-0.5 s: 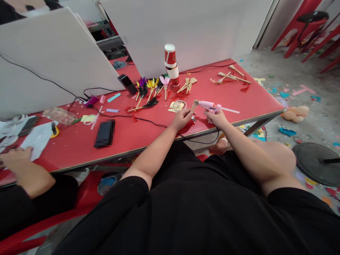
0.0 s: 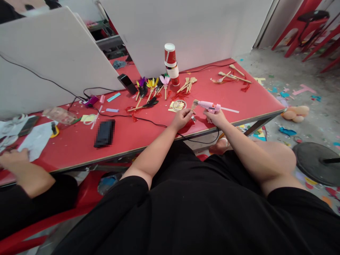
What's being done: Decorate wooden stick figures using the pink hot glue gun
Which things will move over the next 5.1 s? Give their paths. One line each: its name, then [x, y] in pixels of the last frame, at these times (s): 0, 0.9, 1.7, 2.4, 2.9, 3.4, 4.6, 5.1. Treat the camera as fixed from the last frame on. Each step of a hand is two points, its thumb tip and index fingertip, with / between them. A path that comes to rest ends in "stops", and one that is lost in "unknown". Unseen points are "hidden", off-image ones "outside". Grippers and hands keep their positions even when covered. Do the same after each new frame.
left hand: [194, 112]/[194, 115] [194, 112]/[195, 115] [195, 112]/[194, 116] [194, 112]/[194, 116] [193, 112]/[194, 116] [194, 112]/[194, 116] [192, 109]/[191, 107] [194, 115]/[191, 111]

